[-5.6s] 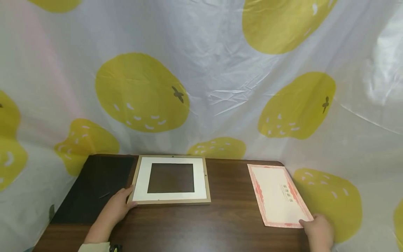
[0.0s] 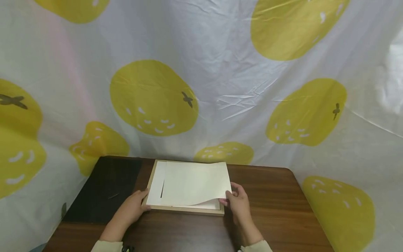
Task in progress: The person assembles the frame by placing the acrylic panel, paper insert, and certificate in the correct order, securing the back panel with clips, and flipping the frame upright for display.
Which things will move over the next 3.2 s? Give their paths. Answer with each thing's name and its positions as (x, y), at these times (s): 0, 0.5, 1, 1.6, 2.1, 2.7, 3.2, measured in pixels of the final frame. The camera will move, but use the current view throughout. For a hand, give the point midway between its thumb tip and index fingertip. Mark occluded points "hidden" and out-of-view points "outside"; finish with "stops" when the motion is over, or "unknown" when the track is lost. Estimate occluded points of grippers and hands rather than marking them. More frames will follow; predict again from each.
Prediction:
red-bordered certificate: (196, 183) (191, 181) (186, 184) (187, 184) (186, 185) (186, 186) hidden
left hand: (155, 194) (155, 194) (157, 191) (172, 175) (173, 177) (174, 180) unknown
right hand: (229, 183) (227, 184) (221, 188) (220, 190) (221, 191) (209, 184) unknown

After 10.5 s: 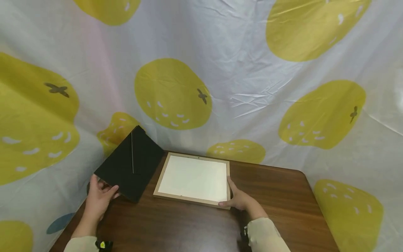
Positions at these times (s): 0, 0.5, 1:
black back panel with stand: (130, 163) (118, 167) hidden
left hand: (119, 173) (99, 176) unknown

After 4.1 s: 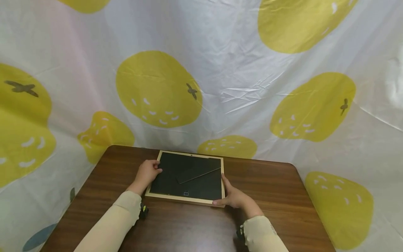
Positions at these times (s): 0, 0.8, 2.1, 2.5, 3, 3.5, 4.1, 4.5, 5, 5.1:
left hand: (166, 164) (166, 164) (165, 171) (162, 176) (160, 177) (160, 176) (161, 179) stops

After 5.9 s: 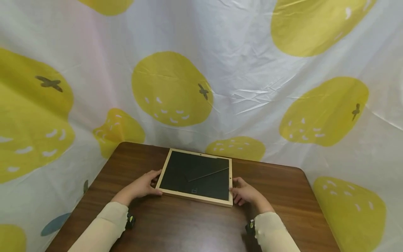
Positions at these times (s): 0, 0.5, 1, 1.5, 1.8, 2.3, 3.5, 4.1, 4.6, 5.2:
black back panel with stand: (196, 176) (196, 176) (196, 176) (197, 175) (196, 174) (196, 174) (204, 188) (206, 192) stops
wooden picture frame: (196, 176) (196, 176) (196, 176) (197, 176) (196, 175) (196, 175) (204, 189) (206, 193) stops
left hand: (167, 177) (169, 177) (169, 177) (169, 177) (169, 176) (169, 176) (174, 193) (177, 199) (177, 199) (176, 195)
right hand: (231, 181) (231, 178) (230, 178) (230, 178) (229, 178) (229, 177) (233, 178) (225, 177) (202, 170) (200, 171)

